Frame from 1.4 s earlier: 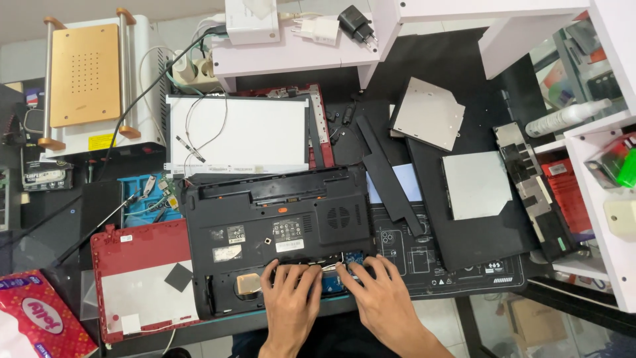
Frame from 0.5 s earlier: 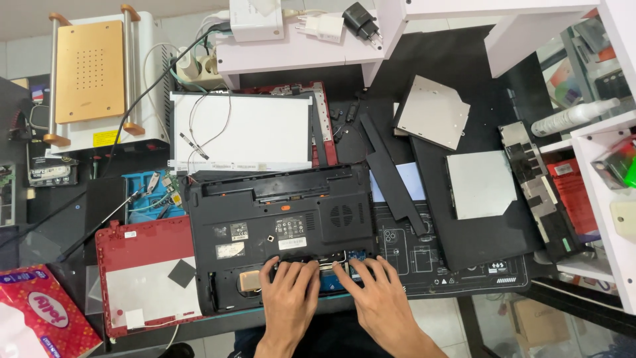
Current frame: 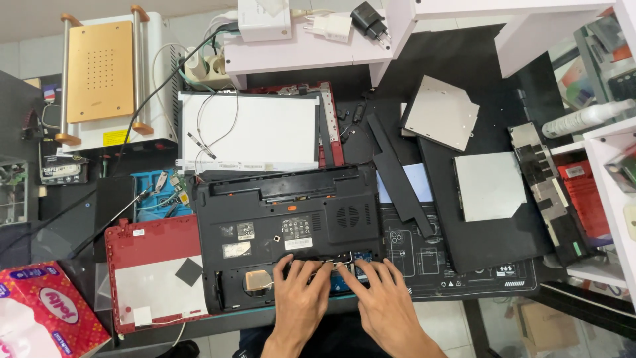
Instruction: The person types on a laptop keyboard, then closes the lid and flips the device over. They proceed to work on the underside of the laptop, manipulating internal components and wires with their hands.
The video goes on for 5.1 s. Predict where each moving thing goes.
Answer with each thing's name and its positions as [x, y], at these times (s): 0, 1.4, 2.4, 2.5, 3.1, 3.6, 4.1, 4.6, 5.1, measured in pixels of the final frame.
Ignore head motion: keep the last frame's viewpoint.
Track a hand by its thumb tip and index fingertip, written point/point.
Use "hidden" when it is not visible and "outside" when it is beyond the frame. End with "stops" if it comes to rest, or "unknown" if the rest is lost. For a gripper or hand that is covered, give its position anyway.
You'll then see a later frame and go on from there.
thin white antenna wire: [335, 264] [317, 271] stops
left hand: [325, 278]/[329, 264] [303, 279]/[306, 269] [308, 279]/[305, 274] [309, 279]/[305, 276] [308, 279]/[305, 271] [308, 282]/[307, 271] [307, 288]/[308, 276] [299, 287]/[301, 274] [304, 285]/[308, 268]
right hand: [365, 301]/[342, 263] [361, 297]/[339, 266] [347, 300]/[323, 271] [347, 303]/[322, 272] [337, 311]/[322, 269] [339, 309]/[320, 268] [339, 310]/[317, 269] [338, 311]/[317, 270] [340, 307]/[322, 269]

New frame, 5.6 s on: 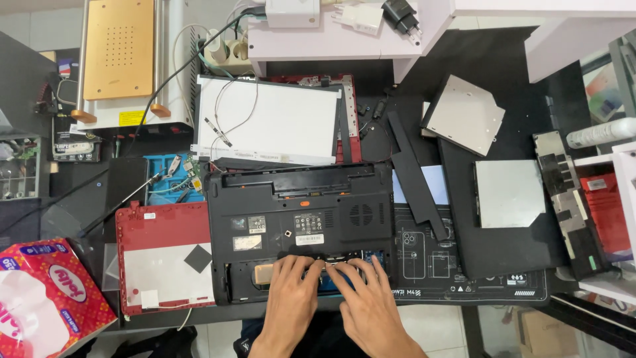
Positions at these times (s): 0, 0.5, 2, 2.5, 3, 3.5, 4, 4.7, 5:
left hand: [310, 286]/[320, 260] [318, 294]/[325, 261] [319, 280]/[318, 264] [319, 280]/[320, 265] [316, 281]/[314, 268] [315, 279]/[313, 271] [313, 274]/[313, 263] [316, 272]/[318, 259] [314, 276]/[318, 260]

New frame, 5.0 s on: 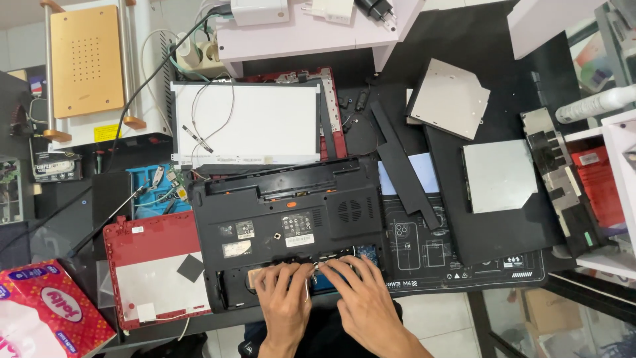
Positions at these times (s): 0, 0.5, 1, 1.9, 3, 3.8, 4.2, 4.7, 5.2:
thin white antenna wire: [314, 266] [310, 266] [308, 267] [305, 267] [308, 262] [343, 252] [336, 253] [326, 255] [310, 261]
left hand: [307, 279]/[308, 263] [297, 281]/[300, 268] [296, 282]/[298, 268] [299, 277]/[297, 268] [297, 274]/[293, 267] [344, 270]/[359, 239] [344, 265]/[361, 241] [314, 266]/[319, 244] [301, 271]/[301, 259]
right hand: [344, 302]/[324, 266] [353, 295]/[336, 281] [371, 281]/[355, 255] [369, 284]/[353, 256] [362, 287]/[359, 249] [372, 287]/[365, 251] [371, 287]/[363, 252] [367, 286]/[361, 248] [364, 290]/[358, 252]

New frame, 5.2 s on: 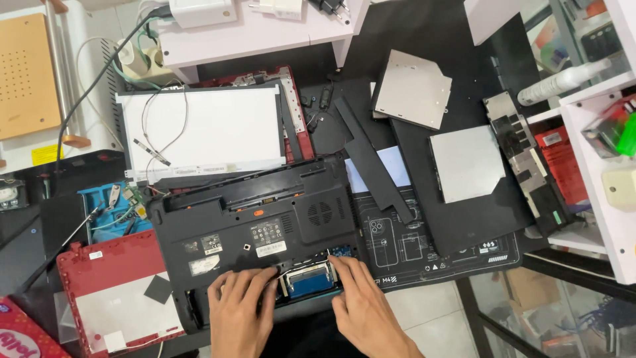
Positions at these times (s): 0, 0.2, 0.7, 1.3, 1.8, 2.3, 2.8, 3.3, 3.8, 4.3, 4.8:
black laptop base: [261, 242] [261, 242] [262, 242] [256, 249] [259, 257] [241, 241] [238, 206] [238, 207] [244, 214] [241, 210] [241, 210]
thin white antenna wire: [283, 272] [314, 260] [269, 280] [264, 290] [264, 290] [264, 290] [264, 290] [264, 290] [260, 249] [260, 243] [259, 243]
left hand: [274, 284]/[273, 271] [306, 278]/[308, 257] [337, 281]/[330, 253] [236, 302]/[220, 280] [199, 313]/[154, 297] [176, 293]/[132, 278] [175, 258]/[144, 250] [179, 256]/[144, 247] [251, 264]/[229, 253] [242, 254]/[240, 251] [238, 252]/[238, 251]
right hand: [342, 295]/[333, 256] [340, 296]/[334, 251] [356, 236]/[369, 204] [326, 262]/[354, 193] [325, 276]/[347, 206] [311, 260]/[333, 193] [308, 234]/[325, 178] [308, 230]/[326, 178] [315, 236]/[318, 212] [318, 242]/[309, 231] [317, 248]/[299, 232]

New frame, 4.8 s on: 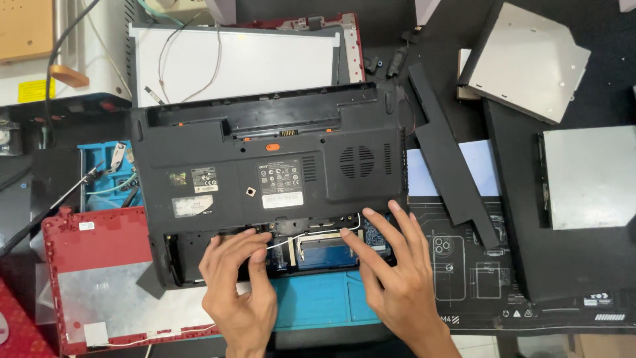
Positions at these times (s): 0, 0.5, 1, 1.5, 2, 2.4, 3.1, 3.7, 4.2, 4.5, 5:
black laptop base: [272, 187] [272, 187] [272, 187] [272, 187] [272, 187] [272, 187] [275, 201] stops
thin white antenna wire: [290, 239] [290, 237] [292, 234] [319, 239] [342, 235] [303, 240] [304, 243] [291, 251] stops
left hand: [260, 246]/[260, 245] [260, 241]/[260, 242] [284, 239]/[277, 237] [337, 245]/[354, 221] [327, 256]/[351, 229] [335, 272]/[349, 239] [383, 284]/[367, 242] [311, 301]/[304, 265] [153, 306]/[139, 284] [116, 248]/[100, 228] [105, 217]/[99, 210]
right hand: [364, 258]/[346, 233] [362, 255]/[356, 231] [364, 251]/[358, 227] [362, 253]/[359, 237] [370, 256]/[364, 230] [375, 261]/[363, 232] [384, 244]/[381, 220] [365, 237]/[376, 214] [361, 238]/[388, 197] [359, 239]/[393, 191] [362, 238]/[399, 193]

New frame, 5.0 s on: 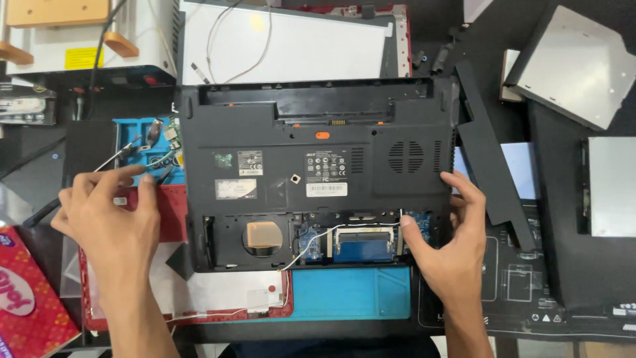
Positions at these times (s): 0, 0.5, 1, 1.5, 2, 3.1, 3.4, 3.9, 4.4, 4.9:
black tweezers: [164, 176] [166, 166] [263, 196] [385, 233] [394, 228] [391, 228] [388, 226] [391, 232] [386, 232] [389, 228]
left hand: [149, 184]/[143, 177] [168, 174]/[161, 170] [114, 176]/[121, 167] [383, 247]/[379, 235] [397, 249]/[392, 240] [395, 257]/[394, 244] [392, 254]/[392, 238] [395, 258]/[396, 240] [382, 264]/[389, 239] [392, 253]/[395, 242]

